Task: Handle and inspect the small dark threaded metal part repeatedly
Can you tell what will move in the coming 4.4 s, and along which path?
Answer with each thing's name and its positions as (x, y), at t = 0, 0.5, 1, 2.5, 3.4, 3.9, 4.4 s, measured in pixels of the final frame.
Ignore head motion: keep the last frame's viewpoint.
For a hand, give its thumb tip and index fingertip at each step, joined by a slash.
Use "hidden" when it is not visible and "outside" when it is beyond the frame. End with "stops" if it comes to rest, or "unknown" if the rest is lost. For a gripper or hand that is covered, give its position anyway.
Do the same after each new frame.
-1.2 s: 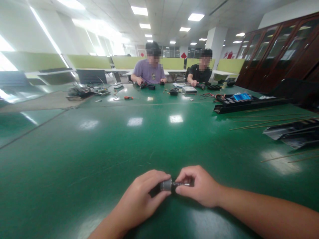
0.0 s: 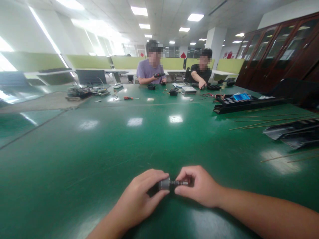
small dark threaded metal part: (168, 184) (166, 183) (165, 181) (162, 177) hidden hidden (1, 197)
left hand: (165, 190)/(170, 179) (163, 188)/(168, 178) (161, 186)/(166, 176) (157, 182)/(162, 172) unknown
right hand: (175, 192)/(178, 188) (176, 188)/(178, 186) (177, 186)/(179, 184) (177, 184)/(181, 183) (176, 189)/(180, 186) (175, 192)/(178, 188) (175, 179)/(175, 185)

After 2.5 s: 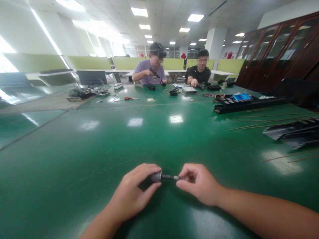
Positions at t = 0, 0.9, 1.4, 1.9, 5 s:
small dark threaded metal part: (161, 177) hidden hidden (4, 196) hidden
right hand: (177, 184)/(181, 183) (176, 189)/(180, 186) (175, 192)/(178, 188) (175, 179)/(175, 185) (169, 201)/(166, 198)

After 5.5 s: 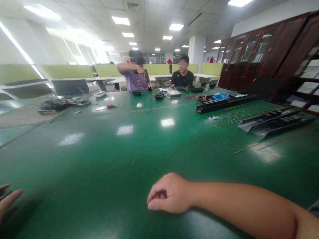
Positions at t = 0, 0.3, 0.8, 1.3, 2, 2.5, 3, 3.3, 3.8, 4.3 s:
small dark threaded metal part: hidden hidden (143, 183) (145, 190) (150, 194) stops
right hand: (148, 211)/(148, 206) (148, 212)/(147, 208) (170, 173)/(158, 157) (162, 201)/(156, 183) (161, 201)/(156, 194) (160, 199)/(159, 197) stops

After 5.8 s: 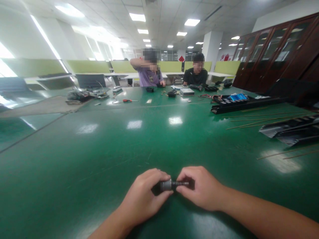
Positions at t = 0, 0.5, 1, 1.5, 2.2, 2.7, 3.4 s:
small dark threaded metal part: (170, 185) (170, 184) (169, 183) (168, 182) (166, 181) stops
left hand: (169, 190)/(170, 182) (168, 189)/(170, 181) (167, 188)/(170, 180) (166, 187)/(169, 179) (165, 185)/(167, 177) (164, 185)/(166, 177) (163, 183)/(165, 175)
right hand: (179, 190)/(180, 187) (181, 189)/(181, 186) (181, 188)/(181, 186) (181, 187)/(182, 186) (182, 185)/(182, 185) stops

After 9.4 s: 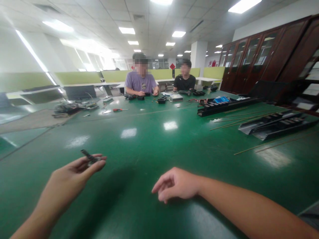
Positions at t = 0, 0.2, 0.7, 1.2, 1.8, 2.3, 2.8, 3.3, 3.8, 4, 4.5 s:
small dark threaded metal part: (92, 159) (131, 158) (146, 179) (155, 185) stops
left hand: (112, 158)/(108, 156) (134, 157)/(136, 155) (147, 185)/(150, 170) (153, 193)/(157, 181) (153, 191)/(157, 178) (154, 191)/(156, 182) stops
right hand: (159, 205)/(152, 194) (157, 189)/(160, 183) (164, 184)/(163, 171) (164, 192)/(160, 179) (163, 190)/(158, 182) (162, 188)/(159, 185) stops

